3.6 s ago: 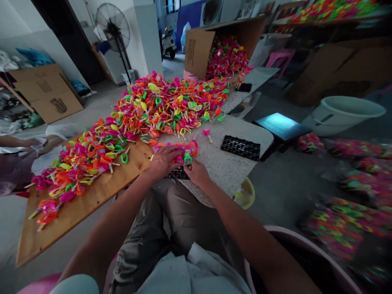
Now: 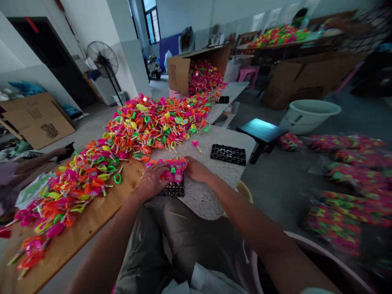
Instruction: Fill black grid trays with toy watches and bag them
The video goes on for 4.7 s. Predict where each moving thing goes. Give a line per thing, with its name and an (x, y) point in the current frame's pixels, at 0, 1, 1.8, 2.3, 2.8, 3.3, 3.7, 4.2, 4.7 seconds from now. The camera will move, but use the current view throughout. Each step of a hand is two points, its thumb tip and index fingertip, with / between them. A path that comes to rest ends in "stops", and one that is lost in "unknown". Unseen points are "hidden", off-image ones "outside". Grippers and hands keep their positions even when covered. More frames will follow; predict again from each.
orange toy watch: hidden (197, 165) (181, 176) (180, 170) stops
pink toy watch: (195, 144) (195, 144) (195, 144) (195, 144) (198, 144) (188, 181) (179, 182) (176, 181) (176, 179)
left hand: (170, 179)/(171, 170) (170, 179)/(172, 170) (171, 179)/(172, 169) (162, 178)/(161, 166) (153, 188)/(154, 182) (172, 181)/(172, 179) (174, 180)/(174, 178) (159, 176)/(160, 173) (131, 180)/(130, 175)

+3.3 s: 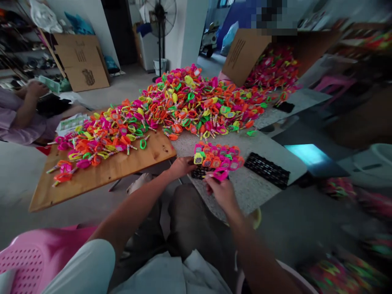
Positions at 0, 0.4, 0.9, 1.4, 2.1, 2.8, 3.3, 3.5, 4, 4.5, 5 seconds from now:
pink toy watch: (220, 175) (206, 171) (201, 169) stops
green toy watch: (143, 144) (143, 144) (143, 144) hidden hidden (176, 173) (223, 170) (211, 165) stops
left hand: (195, 167)/(195, 165) (198, 167)/(199, 165) (185, 157)/(186, 154) (157, 149)/(157, 144) (152, 144)/(149, 140) (168, 171)/(171, 168) (198, 171)/(201, 161) (203, 169)/(206, 160) (202, 172)/(204, 164) stops
right hand: (208, 175)/(207, 174) (198, 175)/(198, 176) (196, 175)/(198, 174) (196, 172)/(199, 175) (196, 175)/(197, 175) (193, 192)/(190, 186) (215, 178)/(212, 180) (207, 170)/(205, 170) (202, 171)/(203, 170) stops

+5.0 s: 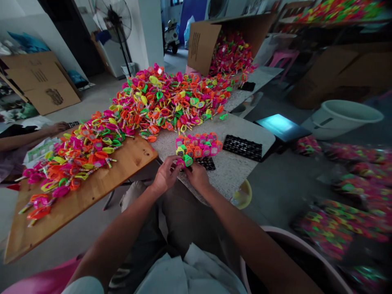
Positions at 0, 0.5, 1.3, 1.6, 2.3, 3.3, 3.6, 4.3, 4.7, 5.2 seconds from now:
orange toy watch: hidden hidden hidden hidden (195, 172) (193, 160) (194, 161) (191, 163) stops
left hand: (180, 166)/(180, 159) (182, 167)/(183, 158) (112, 165)/(115, 163) unknown
right hand: (184, 166)/(184, 167) (183, 166)/(184, 166) (190, 182)/(188, 179) (189, 182)/(186, 180) (191, 181)/(188, 184) (189, 168)/(188, 168) (189, 169)/(189, 170) (188, 172)/(189, 172) (187, 183)/(184, 179) (187, 193)/(187, 194)

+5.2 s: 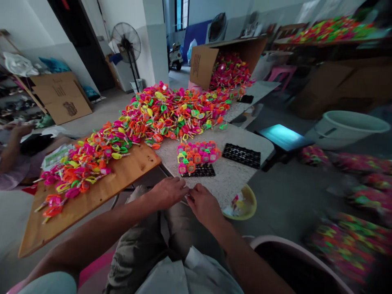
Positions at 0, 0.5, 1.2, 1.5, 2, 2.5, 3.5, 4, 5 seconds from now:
orange toy watch: hidden (198, 178) (199, 165) (198, 164) stops
yellow toy watch: hidden hidden hidden hidden hidden hidden hidden (168, 200) (201, 169)
left hand: (184, 196)/(185, 192) (201, 183)/(199, 171) (188, 169)/(193, 162) (187, 169)/(192, 163) (186, 169)/(192, 163) (187, 172)/(193, 162) (118, 158)/(120, 155) (173, 198)/(167, 201) (193, 170)/(193, 161)
right hand: (188, 196)/(188, 197) (199, 186)/(198, 183) (193, 170)/(191, 170) (193, 170)/(191, 170) (193, 173)/(189, 172) (193, 173)/(190, 173) (188, 189)/(187, 187) (178, 199)/(174, 193) (196, 175)/(196, 176)

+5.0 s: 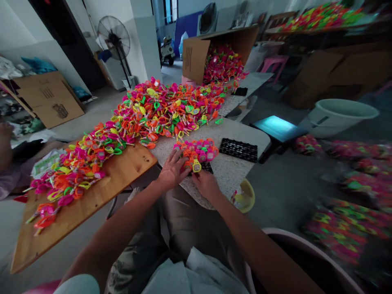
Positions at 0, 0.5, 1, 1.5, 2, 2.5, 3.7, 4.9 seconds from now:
green toy watch: hidden hidden (125, 160) (174, 175) (220, 167) (200, 162) stops
left hand: (188, 169)/(189, 159) (125, 156)/(125, 147) (126, 162)/(128, 161) (169, 177)/(172, 177) (184, 164)/(184, 160) (195, 168)/(195, 157) (177, 165)/(179, 156) unknown
right hand: (193, 173)/(193, 173) (195, 181)/(194, 176) (195, 181)/(194, 178) (174, 193)/(172, 198) (205, 176)/(204, 179) (197, 169)/(195, 169) (195, 171)/(196, 171) (200, 177)/(199, 174)

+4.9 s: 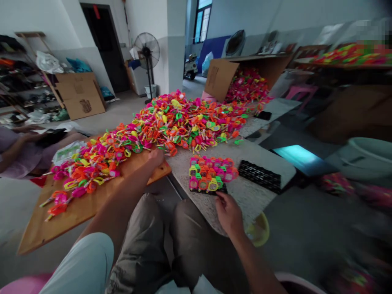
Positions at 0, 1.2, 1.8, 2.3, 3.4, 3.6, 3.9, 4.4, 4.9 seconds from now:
green toy watch: hidden hidden hidden hidden (223, 209) (228, 208) (246, 197) (230, 185) (235, 184)
right hand: (218, 198)/(216, 194) (219, 192)/(216, 193) (216, 192)/(215, 193) (219, 196)/(218, 196) (226, 214)/(225, 200) (231, 213)/(228, 202) (238, 202)/(233, 202) (223, 191)/(221, 191) (225, 190)/(223, 193)

